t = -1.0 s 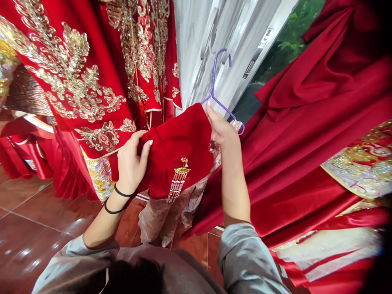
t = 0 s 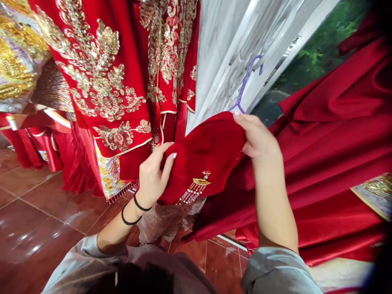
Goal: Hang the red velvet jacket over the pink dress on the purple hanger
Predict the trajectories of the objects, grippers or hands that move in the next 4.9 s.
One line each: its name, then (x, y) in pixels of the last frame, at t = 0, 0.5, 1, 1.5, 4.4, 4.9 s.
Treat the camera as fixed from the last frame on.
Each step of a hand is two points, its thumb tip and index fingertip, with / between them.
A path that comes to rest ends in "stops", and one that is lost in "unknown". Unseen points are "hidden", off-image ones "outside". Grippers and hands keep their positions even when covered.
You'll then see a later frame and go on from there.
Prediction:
red velvet jacket: (202, 159) (200, 160) (189, 164) (190, 167) (178, 145) (192, 142)
left hand: (173, 156)/(175, 146) (174, 163)/(167, 153) (163, 168)/(159, 164) (163, 169)/(155, 164) (193, 125)/(193, 105) (193, 128)/(196, 108)
right hand: (231, 109)/(228, 123) (240, 94)/(244, 122) (228, 112)/(225, 130) (234, 105)/(227, 120) (210, 136)/(208, 138) (238, 133)/(236, 131)

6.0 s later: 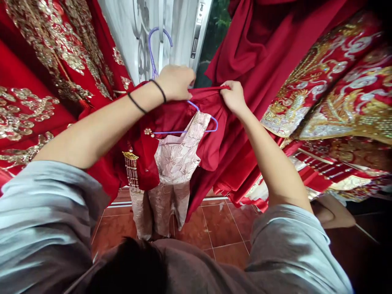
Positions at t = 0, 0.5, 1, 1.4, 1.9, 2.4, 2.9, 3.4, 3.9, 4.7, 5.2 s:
red velvet jacket: (168, 124) (174, 122) (160, 132) (149, 131) (160, 141) (167, 140) (177, 142) (165, 134) (161, 136) (161, 134) (162, 130)
left hand: (191, 97)/(190, 92) (201, 87)/(197, 92) (190, 101)/(188, 105) (182, 85)/(186, 92) (173, 86)/(179, 90) (183, 108)/(173, 107) (186, 107)/(173, 104) (180, 82)/(177, 87) (127, 97)/(114, 110) (117, 108)/(106, 122) (153, 152)/(138, 134)
right hand: (223, 92)/(216, 94) (247, 104)/(242, 94) (192, 150)/(204, 136) (197, 124)/(192, 110) (170, 130)/(163, 123) (177, 136)/(173, 125) (235, 138)/(230, 139) (200, 141)/(203, 131) (184, 108)/(178, 105) (178, 124)/(175, 119) (153, 154)/(169, 138)

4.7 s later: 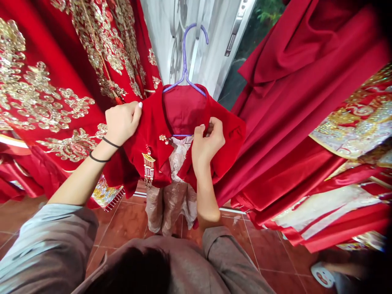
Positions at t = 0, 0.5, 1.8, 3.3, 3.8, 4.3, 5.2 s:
red velvet jacket: (183, 135) (184, 130) (180, 135) (182, 137) (171, 143) (179, 138) (178, 141)
left hand: (144, 105)/(133, 118) (172, 152)/(160, 133) (175, 145)/(179, 134) (114, 120)/(112, 130) (112, 187)/(113, 190) unknown
right hand: (202, 127)/(200, 120) (172, 154)/(190, 140) (157, 185)/(157, 170) (255, 127)/(252, 132) (236, 135)/(242, 124) (236, 130)/(241, 120) (196, 145)/(195, 148)

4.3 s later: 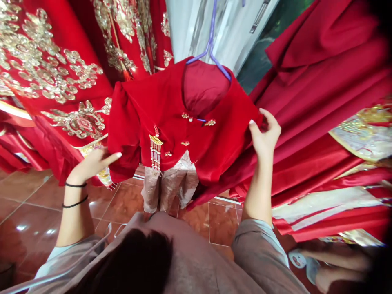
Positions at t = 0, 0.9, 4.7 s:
pink brocade dress: (170, 186) (170, 186) (189, 149)
right hand: (250, 120)/(257, 110) (206, 133)/(204, 135) (213, 154)/(211, 159)

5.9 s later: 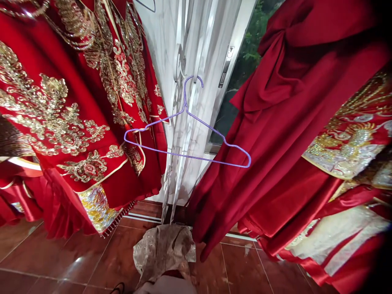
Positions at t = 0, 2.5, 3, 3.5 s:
pink brocade dress: hidden (180, 226) (193, 208) (193, 197)

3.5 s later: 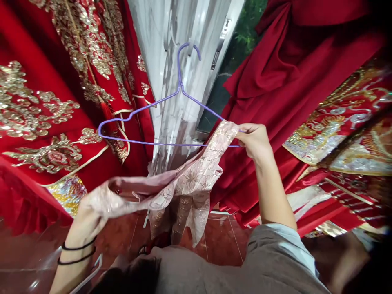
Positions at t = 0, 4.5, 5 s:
pink brocade dress: (184, 184) (167, 175) (167, 175)

